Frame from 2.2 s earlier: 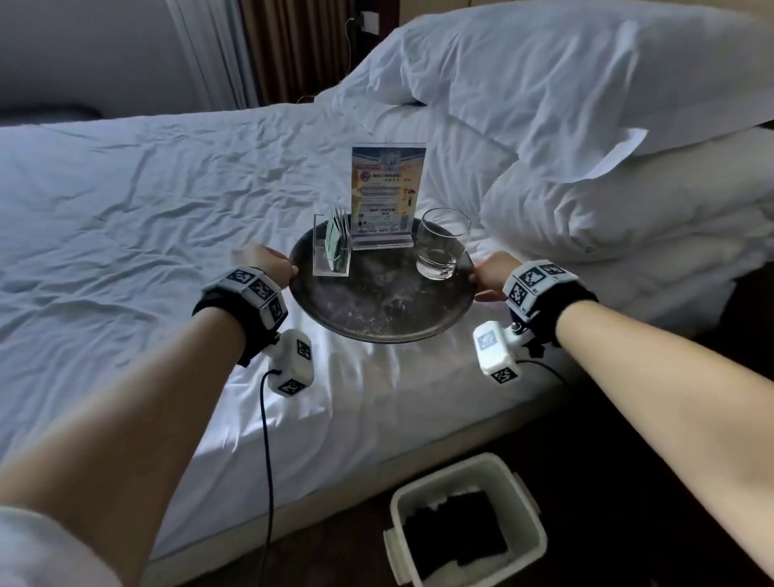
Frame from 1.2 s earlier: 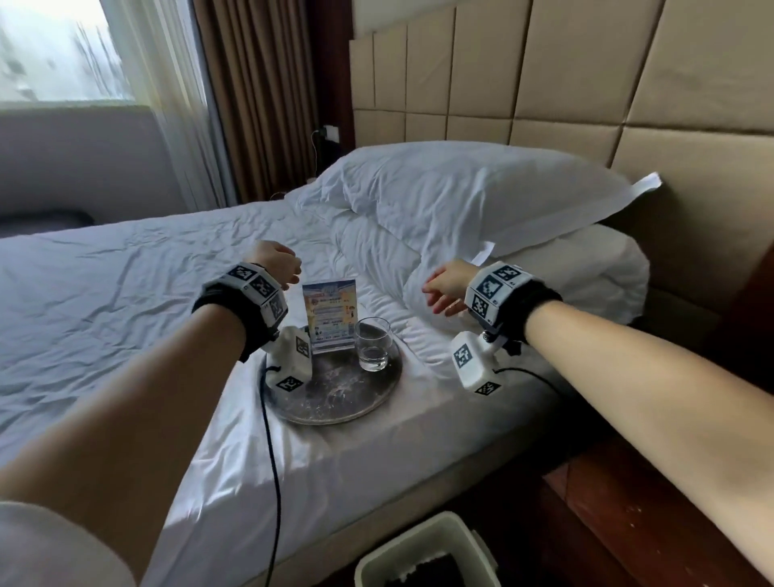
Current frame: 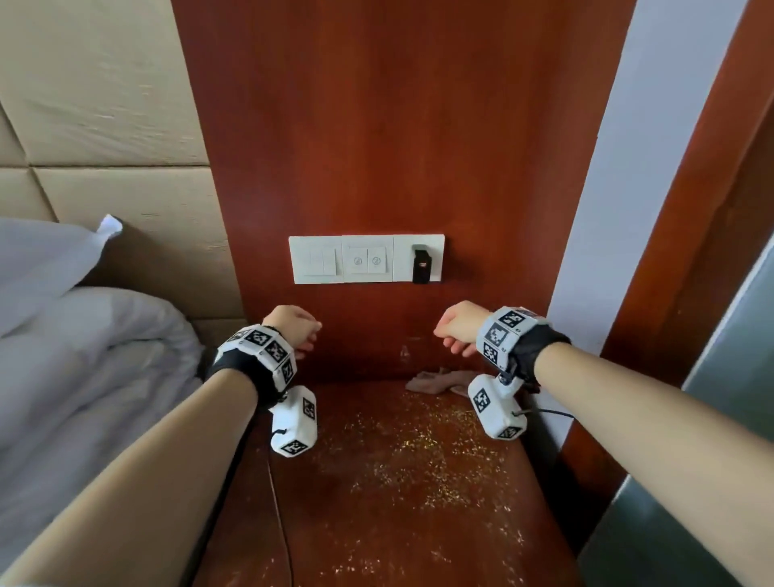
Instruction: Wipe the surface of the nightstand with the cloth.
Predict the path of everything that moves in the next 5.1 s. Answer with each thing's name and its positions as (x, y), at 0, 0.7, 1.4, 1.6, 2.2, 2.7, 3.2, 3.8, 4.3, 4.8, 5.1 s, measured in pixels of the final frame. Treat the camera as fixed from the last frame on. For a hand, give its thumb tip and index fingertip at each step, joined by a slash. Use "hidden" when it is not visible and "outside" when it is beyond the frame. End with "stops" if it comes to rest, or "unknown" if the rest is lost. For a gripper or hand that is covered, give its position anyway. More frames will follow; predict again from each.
brown cloth: (445, 382) (445, 382) (439, 382) (446, 386) (464, 410) (451, 405) (457, 434) (438, 417) (432, 422) (427, 431) (416, 418)
left hand: (319, 323)/(319, 325) (370, 423)/(356, 400) (371, 449)/(355, 400) stops
right hand: (435, 331)/(439, 336) (459, 415)/(459, 388) (441, 403)/(439, 379) (453, 408)/(449, 387) (476, 430)/(456, 394) (447, 416)/(429, 386) (450, 457)/(435, 411) (430, 436)/(420, 393) (425, 443)/(411, 403) (424, 457)/(405, 411) (411, 440)/(395, 394)

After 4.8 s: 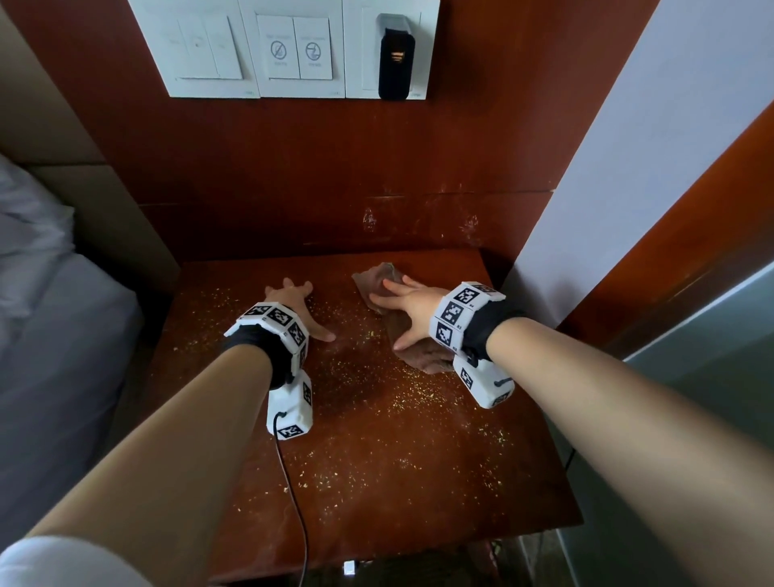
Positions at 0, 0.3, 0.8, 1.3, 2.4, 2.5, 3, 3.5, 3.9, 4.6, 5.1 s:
brown cloth: (398, 321) (384, 304) (412, 303) (449, 311) (409, 301) (436, 302) (473, 336) (465, 340) (446, 313) (453, 348) (437, 334)
right hand: (392, 348)/(370, 293) (377, 328)/(357, 273) (401, 322)/(389, 268) (432, 332)/(425, 276) (394, 320)/(385, 267) (418, 319)/(412, 268) (454, 358)/(448, 299) (448, 362)/(443, 298) (424, 328)/(428, 271) (431, 370)/(427, 306) (413, 352)/(412, 291)

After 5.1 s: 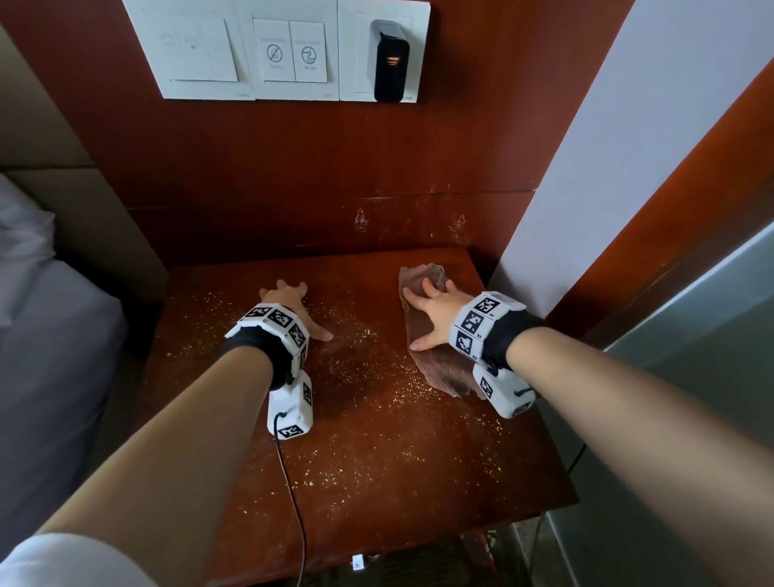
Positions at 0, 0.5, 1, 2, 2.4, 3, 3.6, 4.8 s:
brown cloth: (431, 330) (402, 304) (385, 317) (399, 315) (369, 295) (330, 302) (311, 300) (291, 322)
left hand: (325, 338)/(299, 281) (324, 337)/(299, 281) (326, 336)/(299, 280) (405, 342)/(395, 286) (379, 312)/(360, 264) (345, 321)/(314, 275) (330, 318)/(290, 275) (306, 348)/(271, 300)
right hand: (409, 348)/(405, 289) (381, 318)/(380, 265) (370, 340)/(358, 286) (454, 354)/(442, 297) (442, 351)/(431, 286) (434, 345)/(430, 282) (424, 342)/(422, 282) (402, 337)/(401, 281)

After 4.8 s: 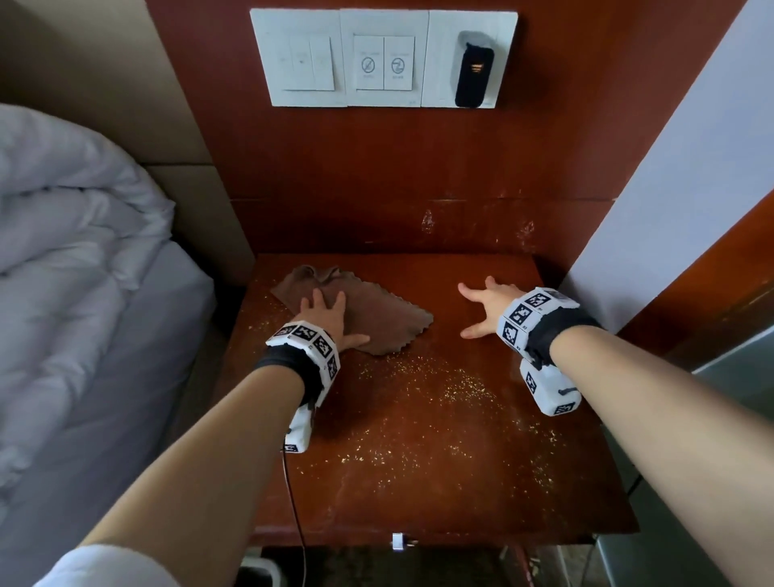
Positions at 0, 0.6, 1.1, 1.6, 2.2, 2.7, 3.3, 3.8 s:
brown cloth: (354, 311) (353, 300) (355, 303) (353, 330) (349, 328) (335, 324) (317, 293) (321, 312)
left hand: (366, 336)/(339, 290) (370, 327)/(341, 276) (369, 335)/(342, 279) (367, 362)/(336, 305) (282, 372)/(233, 319) (265, 380)/(214, 330) (266, 381)/(241, 323) (267, 382)/(239, 323)
right hand: (459, 336)/(461, 283) (441, 337)/(442, 280) (439, 332)/(441, 279) (439, 330)/(443, 279) (412, 327)/(412, 274) (321, 352)/(311, 316) (301, 312)/(292, 287) (316, 338)/(296, 305)

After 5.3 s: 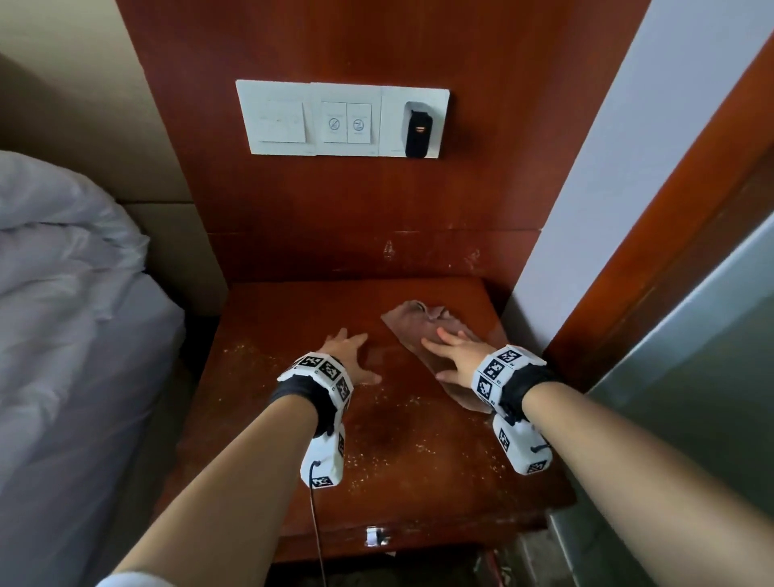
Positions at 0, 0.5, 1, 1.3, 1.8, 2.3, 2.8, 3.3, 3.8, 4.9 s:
brown cloth: (439, 347) (442, 331) (441, 312) (448, 328) (447, 327) (443, 304) (448, 317) (461, 351) (476, 383) (499, 432)
left hand: (380, 379)/(363, 330) (388, 370)/(374, 320) (386, 360)/(374, 312) (384, 358)/(374, 309) (385, 357)/(373, 307) (384, 357)/(374, 308) (386, 354)/(373, 307) (389, 355)/(370, 312) (401, 383)/(383, 338) (514, 461)/(498, 411)
right hand: (436, 375)/(421, 339) (441, 357)/(429, 323) (435, 334)/(428, 303) (443, 355)/(434, 320) (441, 351)/(434, 317) (434, 324)/(431, 294) (442, 341)/(436, 308) (454, 379)/(446, 340) (471, 419)/(461, 373) (541, 444)/(532, 407)

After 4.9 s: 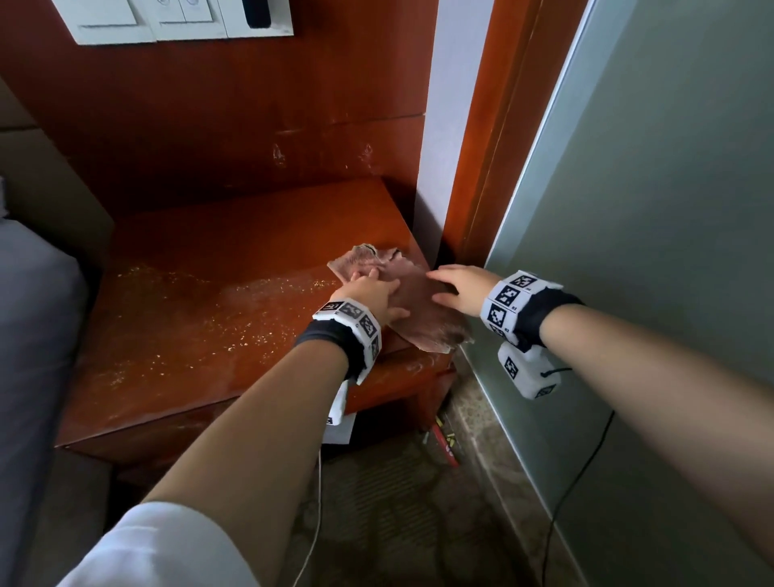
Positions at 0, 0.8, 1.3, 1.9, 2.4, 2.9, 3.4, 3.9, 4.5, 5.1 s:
brown cloth: (403, 299) (352, 320) (309, 289) (291, 266) (289, 265) (287, 286) (283, 285) (221, 271) (198, 272) (192, 291)
left hand: (408, 311)/(396, 279) (351, 337)/(331, 302) (315, 313)/(293, 274) (293, 291)/(277, 243) (293, 290)/(292, 246) (285, 316)/(289, 271) (287, 315)/(282, 261) (229, 296)/(212, 251) (215, 292)/(183, 262) (215, 305)/(167, 280)
right hand: (431, 294)/(426, 269) (377, 289)/(366, 267) (364, 288)/(345, 250) (351, 288)/(321, 234) (349, 286)/(320, 233) (345, 285)/(321, 233) (320, 272)/(315, 229) (284, 272)/(278, 231) stops

